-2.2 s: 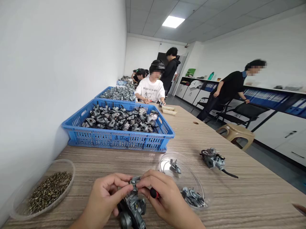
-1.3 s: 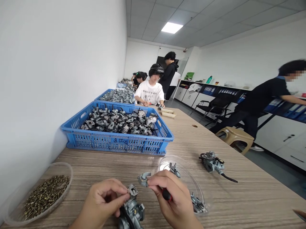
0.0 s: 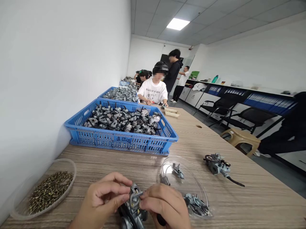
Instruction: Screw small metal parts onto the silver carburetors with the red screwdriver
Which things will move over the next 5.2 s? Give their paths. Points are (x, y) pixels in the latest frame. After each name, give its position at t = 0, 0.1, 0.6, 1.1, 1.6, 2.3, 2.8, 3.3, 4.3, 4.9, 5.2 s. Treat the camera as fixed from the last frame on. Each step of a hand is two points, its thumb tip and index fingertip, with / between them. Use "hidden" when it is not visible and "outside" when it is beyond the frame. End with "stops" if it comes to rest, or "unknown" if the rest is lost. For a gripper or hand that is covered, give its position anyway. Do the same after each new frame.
small metal bracket: (135, 199) (135, 199) (136, 200) (136, 192) (139, 196) (143, 219) (142, 221) (139, 209) (151, 198) (153, 186) (149, 190)
red screwdriver: (162, 219) (162, 219) (162, 221) (162, 209) (166, 203) (167, 211) (162, 215) (162, 213) (171, 207) (168, 193) (163, 192)
left hand: (127, 194)/(130, 193) (127, 196)/(131, 193) (127, 197)/(135, 197) (128, 199)/(132, 193) (130, 199)/(134, 197) (138, 221)/(139, 214) (136, 215)/(139, 214) (130, 205)/(133, 205) (136, 225)/(136, 186) outside/(137, 187) outside/(139, 190)
right hand: (151, 202)/(140, 204) (151, 205)/(140, 205) (150, 208)/(141, 206) (147, 197)/(140, 199) (144, 203)/(144, 199) outside/(145, 217) outside/(140, 216) (139, 220)/(137, 204) (154, 201)/(147, 194) (153, 188)/(148, 182) (148, 192)/(146, 187)

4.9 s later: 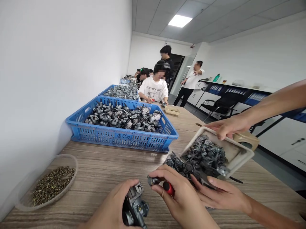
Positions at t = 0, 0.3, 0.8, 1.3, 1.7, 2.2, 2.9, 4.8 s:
silver carburetor: (136, 207) (133, 209) (130, 205) (132, 208) (127, 206) (124, 204) (123, 203) hidden
small metal bracket: (153, 181) (150, 185) (139, 188) (146, 191) (140, 189) (136, 189) (136, 188) hidden
red screwdriver: (168, 188) (163, 187) (157, 187) (162, 193) (158, 188) (152, 185) (151, 184) hidden
left hand: outside/(138, 182) outside/(140, 185) (130, 217)/(138, 184) (129, 217)/(140, 192) (128, 214)/(131, 194) (129, 208)/(129, 191) (129, 209)/(129, 195) unknown
right hand: (154, 182)/(149, 177) (148, 186)/(146, 182) (144, 192)/(142, 186) (147, 193)/(145, 187) (142, 191)/(140, 184) (137, 192)/(137, 185) (136, 191)/(136, 185) unknown

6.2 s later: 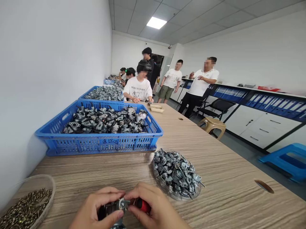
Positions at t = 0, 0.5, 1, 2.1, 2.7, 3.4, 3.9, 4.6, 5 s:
silver carburetor: (113, 214) (113, 213) (113, 211) (112, 211) (112, 211) (112, 213) (110, 220) (108, 227) outside
red screwdriver: (142, 205) (170, 176) (140, 173) (136, 168) (137, 168) (133, 170) (136, 181) (137, 183) (138, 181)
left hand: (120, 212)/(128, 198) (123, 210)/(123, 199) (120, 215)/(122, 202) (120, 216)/(122, 203) (120, 216)/(121, 202) (119, 217)/(121, 203) (122, 216)/(123, 200) (121, 216)/(119, 199) (120, 214)/(116, 201)
right hand: (131, 210)/(126, 202) (194, 146)/(181, 164) (149, 147)/(143, 163) (143, 141)/(139, 157) (145, 139)/(142, 156) (140, 150)/(134, 163) (129, 174)/(135, 173) (135, 180)/(141, 181) (143, 178)/(137, 174)

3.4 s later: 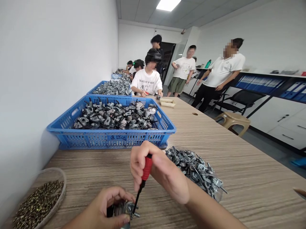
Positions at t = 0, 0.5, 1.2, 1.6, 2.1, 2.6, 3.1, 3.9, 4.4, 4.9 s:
silver carburetor: (121, 214) (119, 222) outside outside outside outside (122, 215) hidden hidden (128, 218)
small metal bracket: (130, 208) (130, 209) (130, 208) (130, 208) (130, 210) (131, 209) (132, 208) hidden hidden (133, 215)
red screwdriver: (144, 178) (148, 191) (148, 193) (150, 190) (148, 190) (151, 199) (152, 184) (154, 193) (159, 200) (154, 197)
left hand: (128, 221)/(130, 204) (131, 221)/(132, 202) (130, 221)/(128, 201) (129, 220)/(125, 203) (129, 222)/(124, 205) (131, 222)/(126, 205) (130, 224)/(127, 203) unknown
right hand: (152, 155)/(144, 168) (139, 182)/(146, 180) (147, 189)/(153, 191) (156, 188)/(148, 182) (154, 185)/(147, 181) (157, 194)/(151, 193) (165, 184)/(155, 179) (150, 184)/(160, 182) (163, 191)/(160, 189) (162, 183)/(162, 187)

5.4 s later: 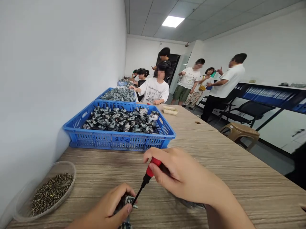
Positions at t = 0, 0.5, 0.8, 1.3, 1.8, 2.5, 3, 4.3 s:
silver carburetor: (123, 214) (121, 217) (120, 219) (119, 223) (117, 227) (118, 226) (117, 227) (116, 228)
left hand: (131, 207)/(134, 201) (131, 211)/(132, 205) (131, 210)/(127, 201) (129, 209)/(125, 204) (129, 212)/(125, 205) (126, 212)/(124, 205) (125, 213)/(124, 205) (123, 215)/(123, 205)
right hand: (153, 169)/(147, 169) (146, 164)/(146, 167) (144, 164)/(146, 166) (140, 169)/(146, 168) (143, 179)/(141, 172) (141, 169)/(150, 170) (139, 172)/(145, 167) (139, 168)/(146, 167)

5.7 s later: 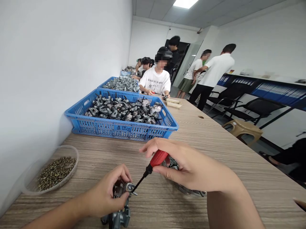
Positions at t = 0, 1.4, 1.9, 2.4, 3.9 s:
silver carburetor: (119, 205) (123, 198) (122, 201) (122, 202) (120, 204)
right hand: (155, 168)/(148, 162) (148, 165)/(156, 165) (144, 166)/(153, 163) (156, 166)/(149, 159) (143, 160)/(150, 158)

